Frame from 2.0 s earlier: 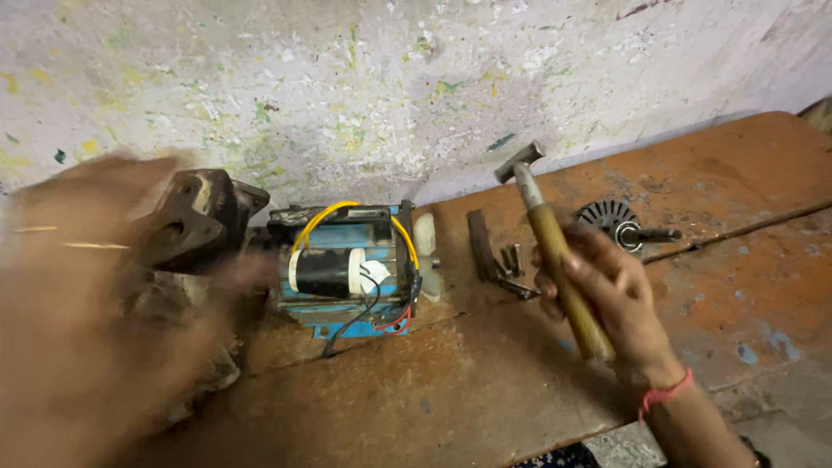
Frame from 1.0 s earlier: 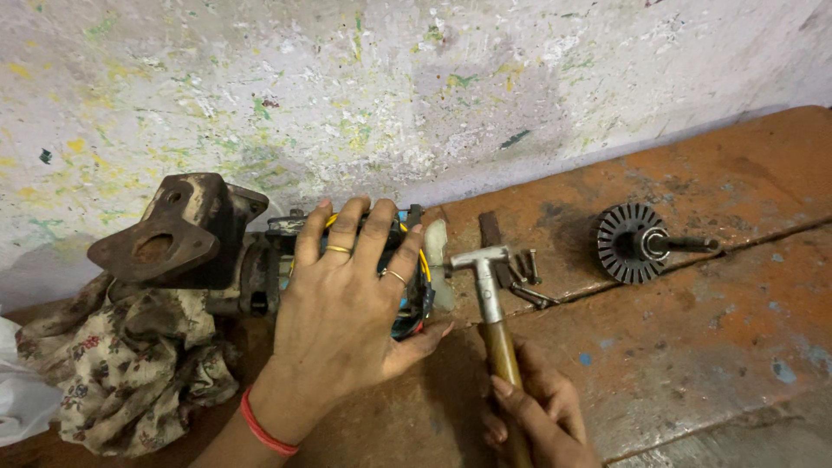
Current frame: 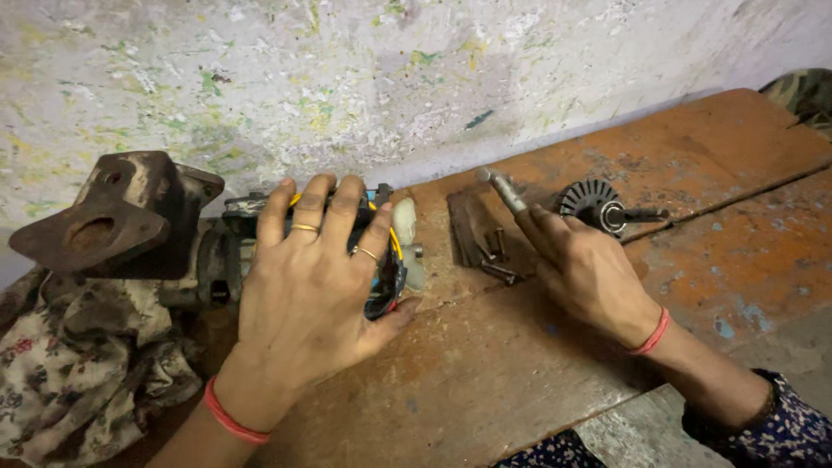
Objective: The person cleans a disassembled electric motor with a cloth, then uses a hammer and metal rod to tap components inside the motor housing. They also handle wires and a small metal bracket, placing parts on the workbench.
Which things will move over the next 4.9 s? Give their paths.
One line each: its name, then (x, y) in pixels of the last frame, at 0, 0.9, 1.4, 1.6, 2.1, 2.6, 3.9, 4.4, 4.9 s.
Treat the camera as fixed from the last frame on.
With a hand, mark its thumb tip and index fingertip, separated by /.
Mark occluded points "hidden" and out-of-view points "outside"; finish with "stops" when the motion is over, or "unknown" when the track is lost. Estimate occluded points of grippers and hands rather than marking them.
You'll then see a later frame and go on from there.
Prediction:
small metal fan blade bracket: (410, 247) (410, 246) (418, 258) (417, 262) (424, 253) (430, 250) (435, 246) (469, 214) hidden
left hand: (406, 313)/(382, 207) (402, 282)/(393, 188) (396, 289)/(387, 213) (385, 272)/(389, 208) (369, 247)/(389, 193) (370, 255)/(384, 190) (374, 249)/(384, 187) (381, 247)/(386, 188) (390, 240)/(388, 171)
right hand: (530, 254)/(522, 210) (417, 300)/(402, 201) (413, 315)/(419, 225) (428, 309)/(416, 233) (433, 304)/(424, 228) (442, 299)/(426, 223) (430, 268)/(424, 241) (466, 234)/(466, 166) (456, 275)/(448, 235)

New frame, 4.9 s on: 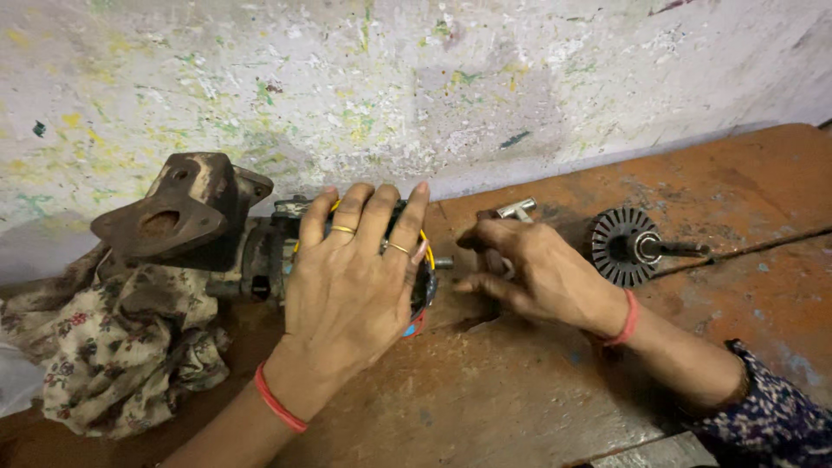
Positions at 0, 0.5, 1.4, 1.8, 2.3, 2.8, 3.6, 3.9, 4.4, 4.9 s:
left hand: (418, 251)/(422, 185) (412, 239)/(401, 164) (415, 239)/(404, 175) (417, 238)/(405, 173) (410, 238)/(398, 176) (416, 240)/(403, 177) stops
right hand: (480, 290)/(475, 250) (449, 270)/(453, 256) (448, 272)/(449, 254) (431, 237)/(455, 275) (464, 278)/(454, 259) (448, 269)/(460, 240) (450, 252)/(451, 276) (464, 280)/(450, 251) (444, 244)/(451, 285) (456, 260)/(470, 254)

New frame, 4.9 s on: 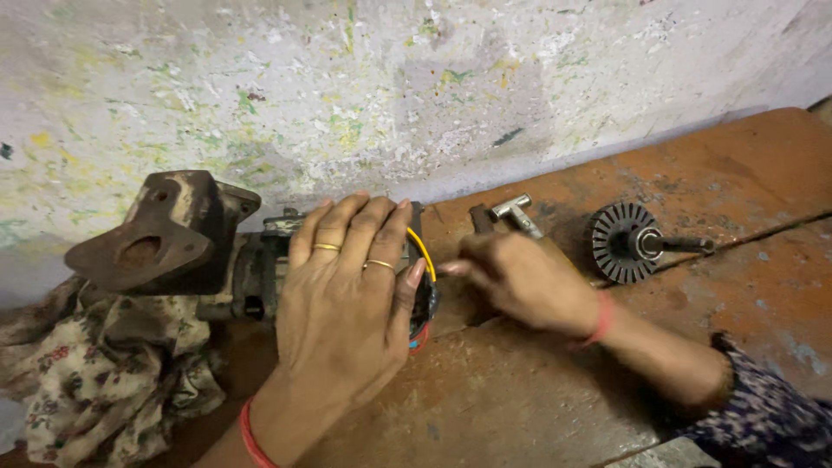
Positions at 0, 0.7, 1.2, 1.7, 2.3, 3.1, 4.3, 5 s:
hammer with wooden handle: (546, 244) (568, 263) (551, 297) (550, 309) (550, 346) (544, 338) (580, 266) (562, 271)
left hand: (416, 264)/(399, 198) (387, 251)/(404, 215) (389, 251)/(401, 217) (390, 244)/(401, 213) (386, 255)/(402, 216) (390, 250)/(401, 213) stops
right hand: (455, 270)/(468, 263) (536, 263)/(557, 240) (539, 306)/(518, 257) (533, 320)/(518, 284) (524, 309)/(503, 310) (516, 306)/(501, 312) (558, 272)/(530, 248) (547, 285)/(516, 252)

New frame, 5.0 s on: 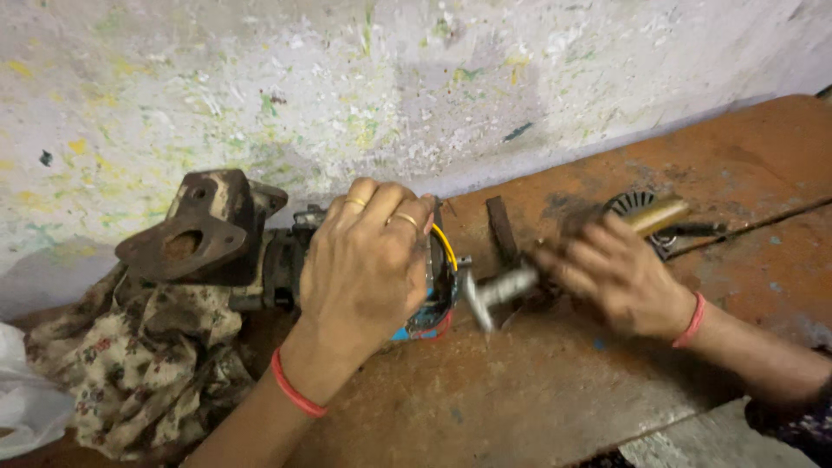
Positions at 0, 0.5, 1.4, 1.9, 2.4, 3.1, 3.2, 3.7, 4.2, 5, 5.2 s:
hammer with wooden handle: (578, 256) (578, 244) (562, 248) stops
right hand: (563, 271)/(533, 240) (547, 244)/(533, 223) (473, 272)/(475, 260) (474, 279)/(479, 259) (461, 259)/(478, 263) (475, 276)/(465, 254) (463, 261)/(472, 256) (473, 274)/(472, 255) (456, 244)/(465, 272) (451, 244)/(465, 272) (465, 269)/(482, 259)

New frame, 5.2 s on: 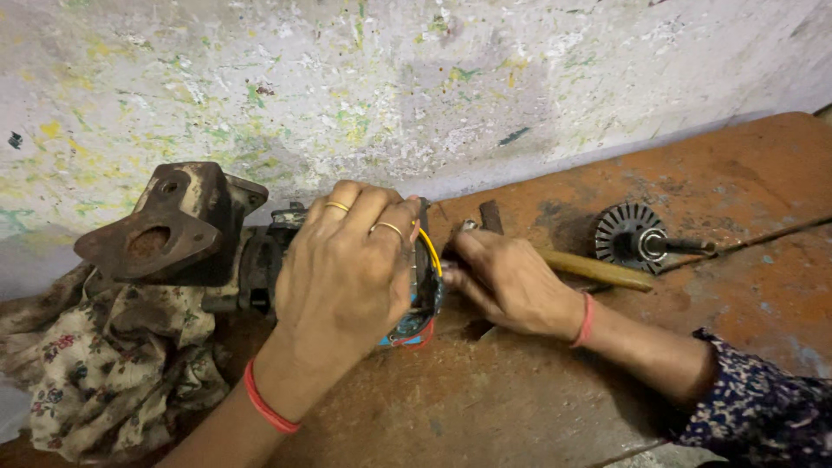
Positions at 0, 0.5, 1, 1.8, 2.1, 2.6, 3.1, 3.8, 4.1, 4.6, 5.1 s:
left hand: (406, 240)/(413, 205) (404, 244)/(412, 203) (378, 234)/(407, 173) (370, 238)/(415, 169) (374, 212)/(400, 155) (405, 219)/(404, 167) (173, 197)/(337, 81) (432, 226)/(395, 117) (406, 220)/(380, 189) (391, 202)/(365, 173) (382, 210)/(361, 200)
right hand: (452, 276)/(471, 267) (446, 258)/(458, 277) (447, 268)/(459, 269) (453, 273)/(463, 266) (448, 245)/(457, 276) (448, 256)/(465, 272) (690, 106)/(516, 102) (518, 200)/(535, 206) (506, 211)/(518, 205) (461, 325)/(419, 206) (506, 321)/(469, 264)

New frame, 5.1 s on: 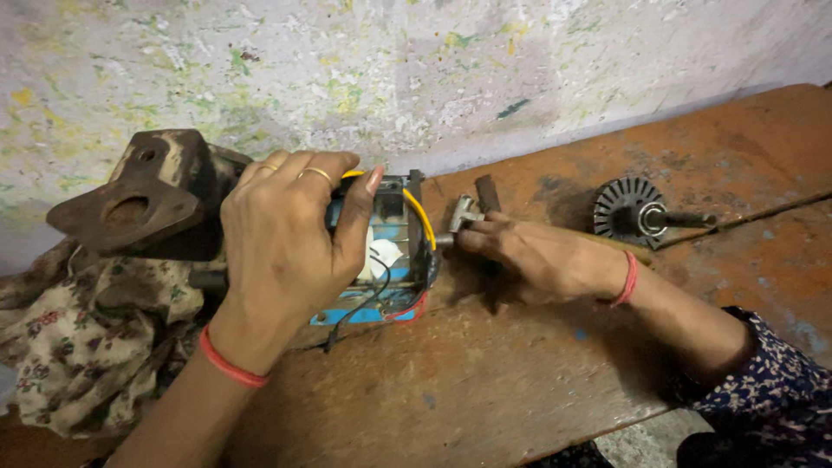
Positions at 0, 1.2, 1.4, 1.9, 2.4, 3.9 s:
small metal fan blade bracket: (494, 276) (441, 159) (435, 154) (450, 165) (450, 167) (447, 144)
left hand: (372, 182)/(351, 172) (438, 198)/(415, 120) (436, 191)/(415, 148) (440, 199)/(434, 162) (444, 197)/(441, 166) (443, 206)/(431, 181)
right hand: (501, 300)/(464, 241) (481, 165)/(481, 112) (476, 163)/(466, 117) (468, 170)/(464, 122) (469, 168)/(470, 129) (474, 173)/(515, 96)

